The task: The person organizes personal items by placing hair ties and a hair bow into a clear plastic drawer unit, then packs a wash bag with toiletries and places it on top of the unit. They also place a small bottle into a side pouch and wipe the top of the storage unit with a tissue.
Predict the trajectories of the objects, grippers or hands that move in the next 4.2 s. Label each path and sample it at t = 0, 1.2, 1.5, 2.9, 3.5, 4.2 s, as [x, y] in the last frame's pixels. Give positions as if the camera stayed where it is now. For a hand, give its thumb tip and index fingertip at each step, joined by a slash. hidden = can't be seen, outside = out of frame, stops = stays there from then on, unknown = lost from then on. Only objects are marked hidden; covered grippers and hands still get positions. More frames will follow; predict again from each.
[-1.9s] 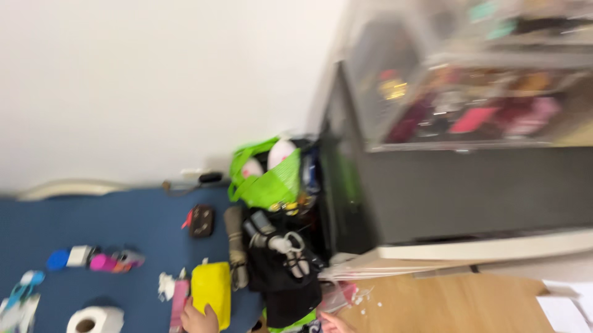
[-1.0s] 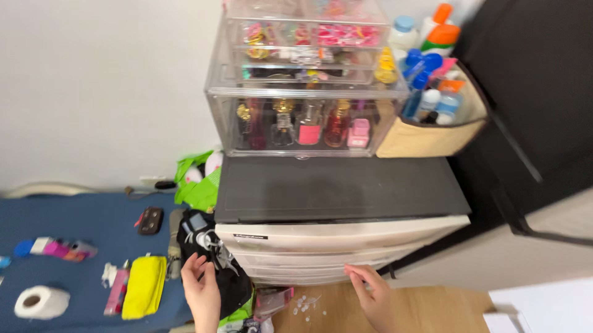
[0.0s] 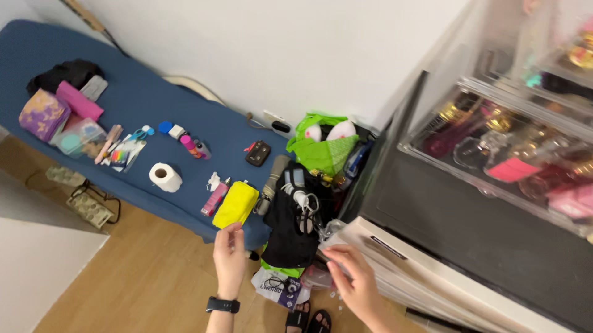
crumpled white tissue: [214, 182] [211, 169] [228, 164] [483, 209] [368, 192] [405, 224]
left hand: [240, 233]/[239, 228] [212, 172]/[213, 166] [226, 169]/[224, 162] [357, 201]/[356, 195] [337, 204]/[337, 199] [352, 206]/[353, 201]
right hand: [327, 265]/[323, 254] [264, 234]/[262, 225] [266, 222]/[268, 212] [490, 224]/[488, 210] [379, 207]/[367, 196] [416, 248]/[410, 229]

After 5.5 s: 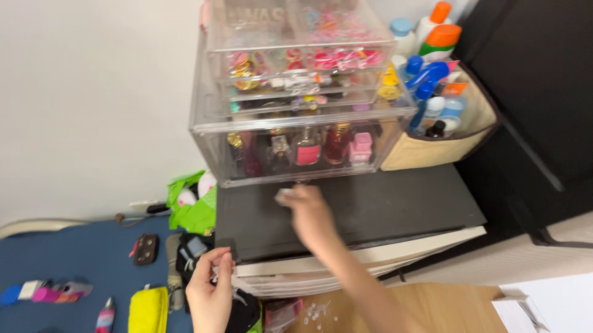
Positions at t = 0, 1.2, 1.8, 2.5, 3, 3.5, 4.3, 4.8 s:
crumpled white tissue: [284, 196] [373, 202] [263, 249] [461, 216] [461, 174] [377, 201] [359, 254] [224, 268]
left hand: [228, 258]/[225, 250] [223, 259]/[219, 255] [216, 268]/[213, 263] [223, 269]/[221, 264] [224, 271]/[221, 265] [218, 275]/[216, 270] [196, 292]/[194, 287] [189, 302]/[187, 297]
right hand: [294, 205]/[283, 200] [371, 211]/[360, 204] [260, 266]/[249, 254] [449, 225]/[438, 210] [460, 177]/[453, 169] [388, 203]/[384, 191] [375, 270]/[362, 247] [251, 284]/[233, 267]

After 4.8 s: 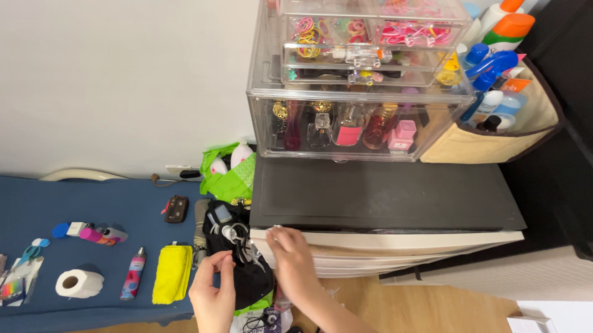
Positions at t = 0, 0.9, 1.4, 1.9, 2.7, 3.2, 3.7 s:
crumpled white tissue: [276, 228] [513, 265] [299, 309] [250, 295] [153, 267] stops
left hand: [228, 259]/[226, 254] [271, 252]/[270, 248] [283, 287]/[285, 282] [169, 249]/[159, 244] [227, 218]/[231, 198] [230, 218]/[238, 196] [239, 217]/[251, 194]
right hand: [286, 253]/[272, 234] [486, 272]/[484, 257] [312, 308]/[315, 291] [399, 251]/[401, 237] [455, 221]/[448, 201] [465, 225]/[451, 201] [469, 224]/[449, 198]

